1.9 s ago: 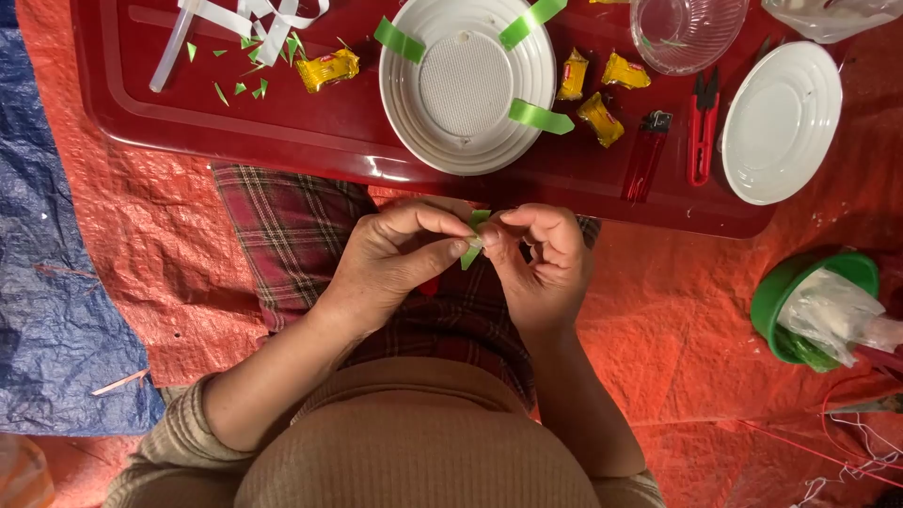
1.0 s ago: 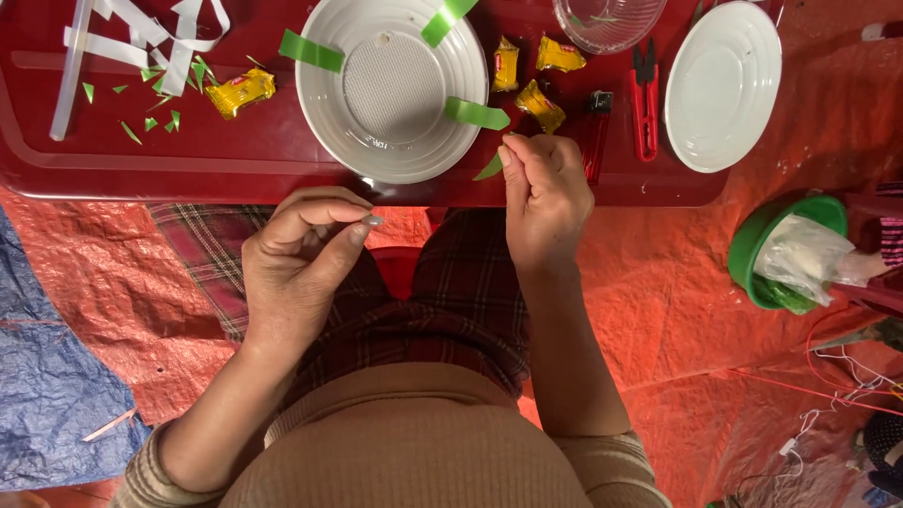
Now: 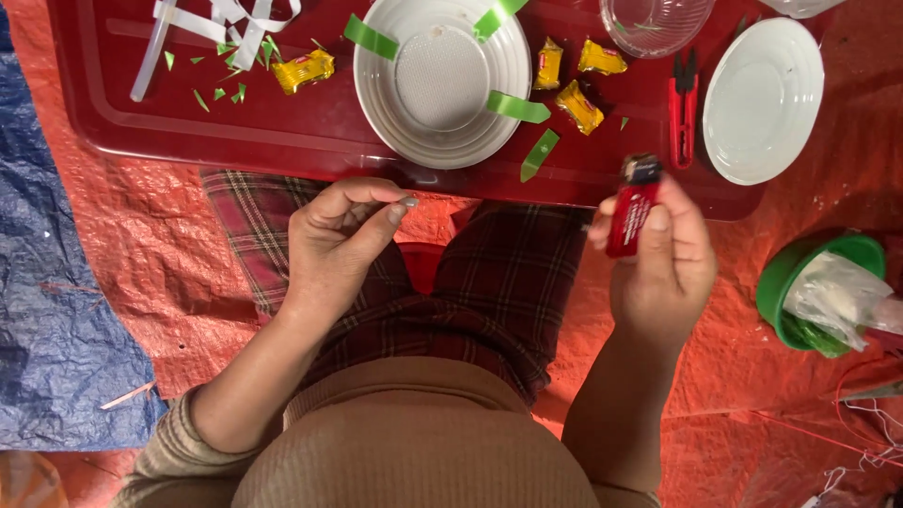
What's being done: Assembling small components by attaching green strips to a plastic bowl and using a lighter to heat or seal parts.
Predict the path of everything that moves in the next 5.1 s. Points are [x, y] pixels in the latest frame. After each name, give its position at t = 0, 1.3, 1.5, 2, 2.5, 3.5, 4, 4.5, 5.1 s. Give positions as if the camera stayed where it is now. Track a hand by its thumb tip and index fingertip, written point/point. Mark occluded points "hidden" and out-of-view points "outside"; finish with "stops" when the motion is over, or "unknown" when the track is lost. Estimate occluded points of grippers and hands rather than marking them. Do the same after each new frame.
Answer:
red lighter: [634, 206] [458, 251] [455, 251] [457, 250] [471, 246] [488, 207] [485, 204] stops
small translucent glue stick stub: [409, 202] [427, 247] [431, 249] [431, 246] [423, 228] hidden hidden hidden hidden
left hand: [402, 214]/[398, 196] [417, 249]/[415, 240] [421, 249]/[418, 244] [417, 245]/[417, 244] [414, 229]/[411, 225] [429, 126]/[437, 129] [433, 117]/[436, 126] [433, 124]/[442, 128] [430, 126]/[435, 132]
right hand: [664, 210]/[654, 170] [454, 228]/[435, 268] [453, 233]/[437, 273] [463, 234]/[443, 267] [488, 208]/[446, 253] [459, 190]/[477, 151] stops

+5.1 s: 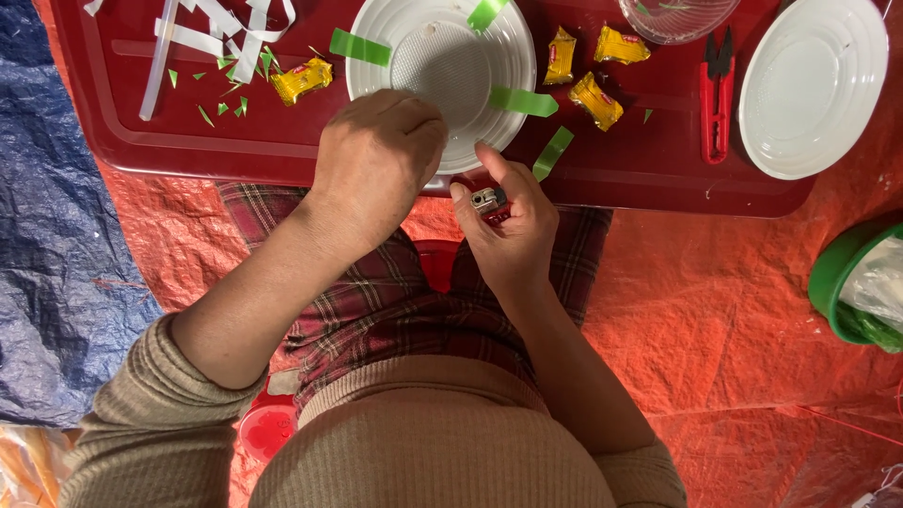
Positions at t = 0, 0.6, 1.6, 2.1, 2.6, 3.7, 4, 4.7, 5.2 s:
white plastic bowl with green strips: [442, 78] [437, 72] [435, 71] [437, 71] [435, 70] [436, 70] [435, 72] [447, 97] [447, 97]
red lighter: [490, 205] [489, 205] [485, 201] [483, 201] [482, 200] [482, 200] [481, 200] [535, 204] [475, 233]
small translucent glue stick stub: hidden hidden hidden hidden hidden hidden hidden [448, 124] [456, 213]
left hand: [427, 130]/[431, 136] [415, 128]/[426, 133] [418, 125]/[428, 127] [418, 139]/[438, 121] [427, 124]/[436, 124] [421, 126]/[436, 118] [423, 138]/[448, 122] [431, 130]/[445, 119] [440, 222]/[447, 212]
right hand: [457, 193]/[478, 149] [454, 191]/[478, 148] [455, 188]/[480, 142] [452, 190]/[481, 142] [453, 190]/[481, 140] [453, 191]/[484, 140] [450, 190]/[481, 138] [510, 213]/[501, 191] [488, 198]/[467, 240]

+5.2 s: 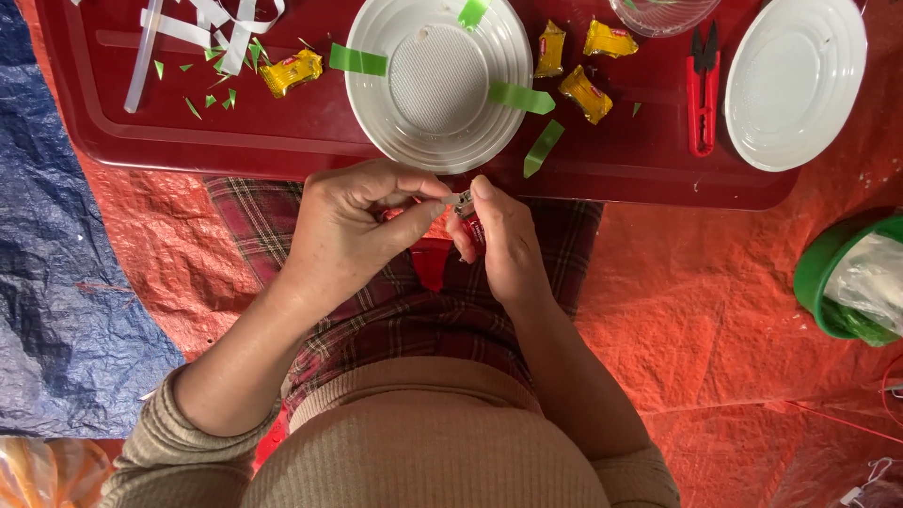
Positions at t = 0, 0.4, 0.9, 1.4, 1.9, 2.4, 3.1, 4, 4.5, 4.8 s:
white plastic bowl with green strips: [439, 79] [439, 79] [439, 79] [439, 79] [439, 79] [452, 94] [448, 91] [441, 82] stops
red lighter: [470, 220] [468, 223] [470, 225] [469, 224] [492, 219] [482, 219] [481, 209] [656, 130] [642, 130] [642, 130]
small translucent glue stick stub: [451, 199] [449, 207] [450, 208] [447, 208] [450, 147] hidden hidden hidden [410, 111] [387, 136]
left hand: [435, 208]/[443, 198] [433, 221]/[440, 204] [434, 222]/[440, 209] [434, 221]/[438, 208] [436, 149]/[440, 144] [432, 144]/[444, 154] [442, 135]/[446, 141] [414, 120]/[431, 122] [394, 118]/[403, 106] [369, 152]/[376, 136]
right hand: [484, 185]/[462, 228] [483, 205]/[456, 228] [483, 206]/[453, 223] [484, 201]/[456, 229] [530, 186]/[472, 227] [503, 189]/[476, 209] [454, 218]/[450, 198] [656, 146]/[685, 114] [530, 175]/[558, 150] [525, 171]/[526, 156]

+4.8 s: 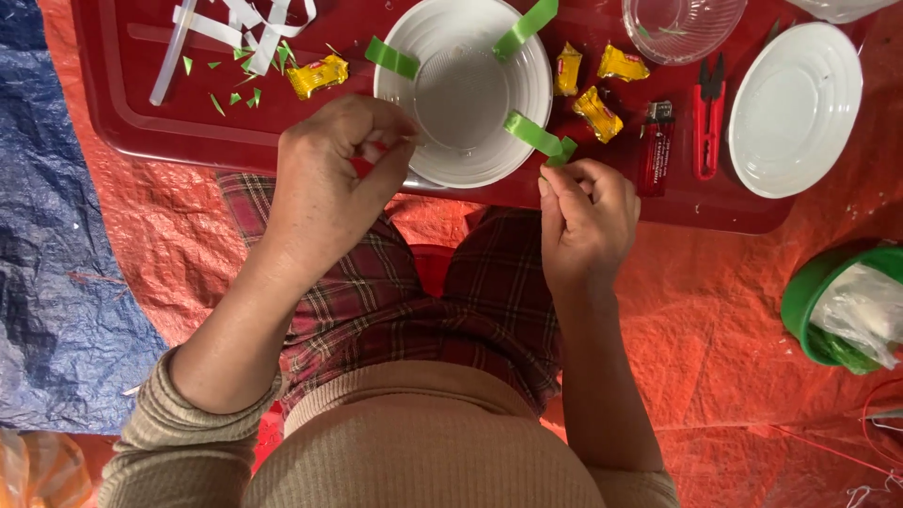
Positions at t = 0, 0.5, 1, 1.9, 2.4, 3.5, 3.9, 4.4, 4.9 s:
green pointed ribbon strip: [562, 154] [464, 194] [434, 162] [435, 162] [440, 162] [436, 164] [444, 167] stops
small translucent glue stick stub: [419, 138] [405, 159] [399, 164] [397, 163] [397, 161] [397, 162] [396, 164] [395, 172] [407, 188]
left hand: [399, 153]/[410, 138] [392, 168]/[395, 158] [382, 174]/[390, 168] [383, 173]/[388, 157] [384, 172]/[390, 159] [383, 175]/[389, 159] [382, 178]/[389, 163] [384, 185]/[387, 172] [399, 196]/[403, 175]
right hand: [542, 180]/[545, 166] [471, 216]/[475, 212] [451, 176]/[441, 176] [450, 177]/[443, 177] [454, 178]/[449, 178] [458, 180]/[441, 180] [497, 191]/[456, 161] [541, 179]/[551, 169] [477, 183]/[498, 187]

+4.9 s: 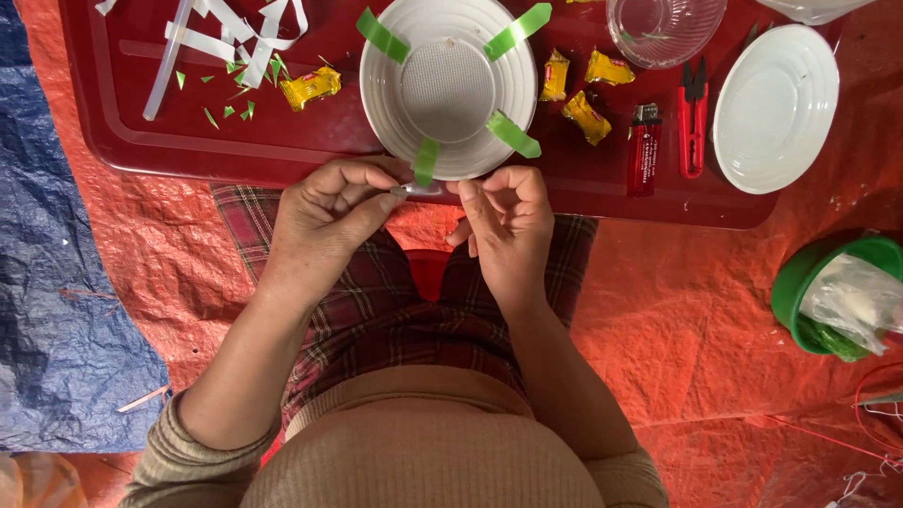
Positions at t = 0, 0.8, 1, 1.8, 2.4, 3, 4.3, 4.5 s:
white plastic bowl with green strips: [449, 86] [449, 86] [449, 86] [449, 86] [457, 97] [458, 96] [475, 102] [477, 110]
green pointed ribbon strip: [425, 162] [425, 162] [425, 162] [425, 162] [425, 162] [441, 175] [467, 180] [502, 189]
small translucent glue stick stub: [401, 190] [183, 130] [63, 131] [403, 247] [398, 240] [393, 222] [477, 35] [460, 46]
left hand: [393, 199]/[396, 178] [180, 143]/[181, 136] [60, 153]/[64, 139] [392, 254]/[389, 249] [390, 250]/[385, 240] [383, 236]/[380, 221] [460, 3]/[435, 37] [422, 56]/[432, 51]
right hand: [468, 184]/[488, 188] [483, 177]/[487, 157] [489, 175]/[490, 156] [476, 202]/[455, 142] [490, 188]/[483, 131] [456, 195]/[451, 177] [520, 208]/[514, 182] [541, 184]/[542, 156]

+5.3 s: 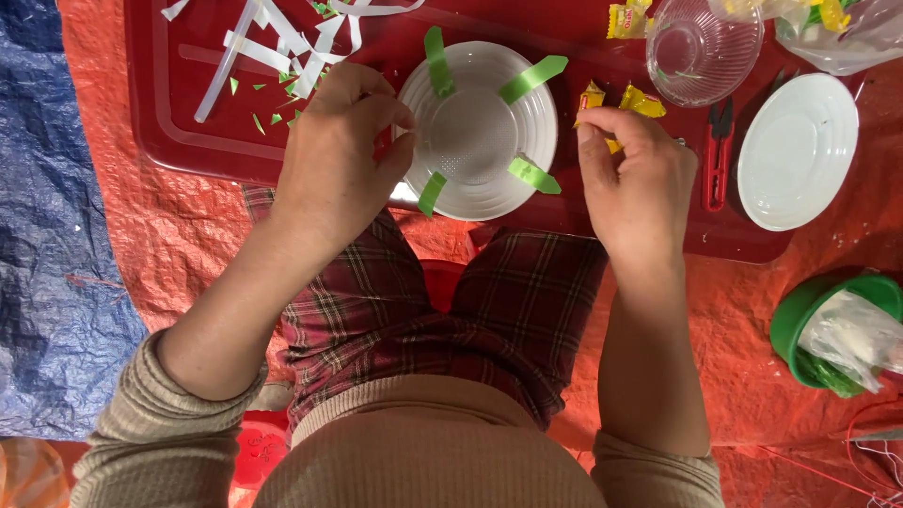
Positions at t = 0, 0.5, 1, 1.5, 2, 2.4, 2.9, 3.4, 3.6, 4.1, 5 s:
red lighter: [673, 177] [671, 171] [686, 184] [544, 248] [501, 269] [491, 264] [488, 269] [496, 267] [541, 266] [583, 250] [557, 239]
small translucent glue stick stub: [432, 109] [389, 136] [365, 139] [413, 195] [467, 250] [471, 267] [472, 265] [463, 244] [422, 163] hidden hidden
left hand: [398, 144]/[406, 128] [376, 141]/[375, 128] [354, 149]/[353, 134] [406, 207]/[405, 184] [448, 261]/[457, 246] [457, 280]/[464, 268] [464, 278]/[464, 263] [447, 254]/[451, 244] [409, 166]/[416, 164] [419, 151]/[427, 142] [413, 149]/[429, 147]
right hand: [585, 133]/[590, 114] [677, 194]/[703, 176] [676, 215]/[704, 177] [529, 284]/[527, 233] [520, 241]/[478, 275] [505, 253]/[471, 279] [503, 255]/[469, 281] [541, 245]/[502, 267] [574, 257]/[514, 266] [541, 247]/[545, 247] [517, 235]/[523, 208]

